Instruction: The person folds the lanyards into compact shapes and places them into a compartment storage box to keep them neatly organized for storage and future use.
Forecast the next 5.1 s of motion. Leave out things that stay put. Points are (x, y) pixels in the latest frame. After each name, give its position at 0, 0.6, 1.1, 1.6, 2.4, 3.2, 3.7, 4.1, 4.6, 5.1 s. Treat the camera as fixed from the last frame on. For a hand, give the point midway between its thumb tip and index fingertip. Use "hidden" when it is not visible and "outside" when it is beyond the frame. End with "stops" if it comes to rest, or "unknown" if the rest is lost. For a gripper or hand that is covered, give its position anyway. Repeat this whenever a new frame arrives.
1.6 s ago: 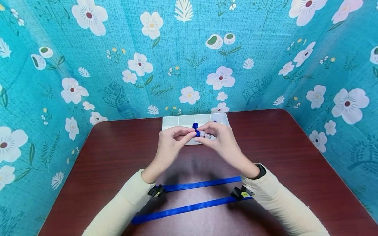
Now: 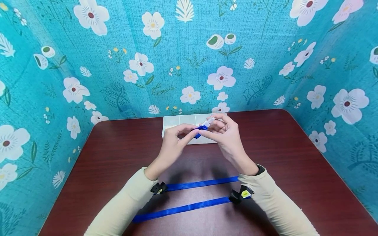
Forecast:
blue lanyard with white clip: (201, 130) (201, 128) (201, 129) (207, 129) (213, 128) (214, 127) (213, 126) (209, 124) (208, 124) (206, 127)
left hand: (203, 130) (201, 128) (200, 129) (189, 124) (169, 119) (166, 122) stops
right hand: (207, 126) (207, 123) (207, 124) (214, 123) (219, 122) (219, 121) (217, 120) (213, 118) (212, 119) (208, 121)

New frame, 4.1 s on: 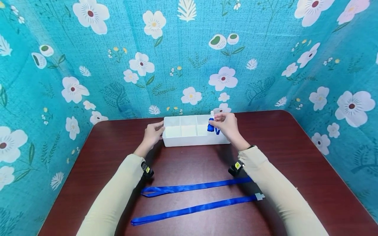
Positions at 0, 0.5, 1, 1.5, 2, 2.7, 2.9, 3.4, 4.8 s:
blue lanyard with white clip: (211, 125) (210, 125) (208, 128) (206, 131) (205, 133) (204, 133) (204, 133) (203, 134) (205, 131)
right hand: (215, 120) (213, 120) (210, 123) (210, 126) (207, 126) (206, 126) (206, 126) (203, 125) (216, 125)

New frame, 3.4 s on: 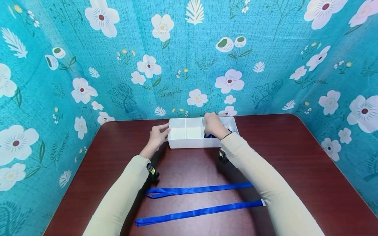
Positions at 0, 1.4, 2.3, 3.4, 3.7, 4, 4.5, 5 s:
left hand: (173, 126) (169, 126) (169, 142) (172, 189) (167, 194) (164, 195) (162, 197) (160, 197)
right hand: (209, 127) (222, 127) (233, 153) (249, 176) (253, 181) (254, 183) (257, 184) (258, 184)

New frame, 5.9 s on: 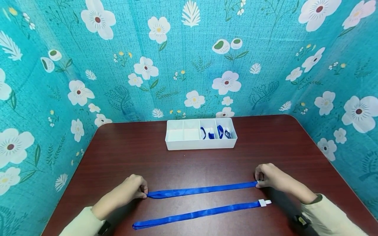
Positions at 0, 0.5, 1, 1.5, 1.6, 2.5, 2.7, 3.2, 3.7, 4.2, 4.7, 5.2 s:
blue lanyard with white clip: (203, 190) (204, 188) (203, 189) (203, 186) (203, 185) (202, 183) (202, 182) (201, 180) (199, 180) (197, 179) (197, 175) (196, 174)
left hand: (149, 197) (150, 195) (149, 194) (148, 191) (148, 190) (150, 179) (151, 177) (155, 169) (164, 163) (172, 158) (182, 156) (193, 152)
right hand: (259, 185) (260, 185) (261, 186) (262, 183) (261, 183) (260, 175) (259, 173) (253, 170) (240, 165) (232, 161) (222, 158) (209, 153)

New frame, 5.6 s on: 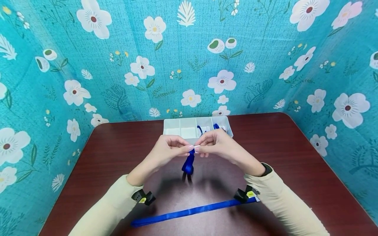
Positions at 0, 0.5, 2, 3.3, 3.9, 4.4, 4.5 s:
blue lanyard with white clip: (189, 165) (190, 161) (194, 152) (198, 147) (199, 147) stops
left hand: (194, 148) (195, 145) (198, 144) (193, 158) (187, 159) (182, 159) (181, 158)
right hand: (198, 150) (195, 148) (201, 139) (212, 137) (221, 134) (229, 135) (229, 135)

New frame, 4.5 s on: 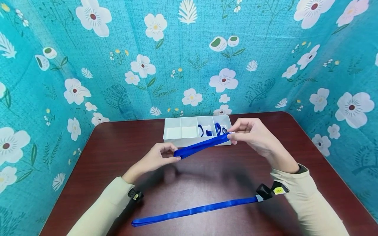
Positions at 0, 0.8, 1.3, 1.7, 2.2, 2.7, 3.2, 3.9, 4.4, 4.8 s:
left hand: (182, 158) (177, 154) (178, 150) (176, 145) (176, 146) (176, 145) (181, 144) (191, 143) (196, 142) (197, 140)
right hand: (232, 135) (237, 138) (236, 140) (234, 140) (234, 140) (232, 141) (226, 142) (211, 144) (201, 144) (199, 143)

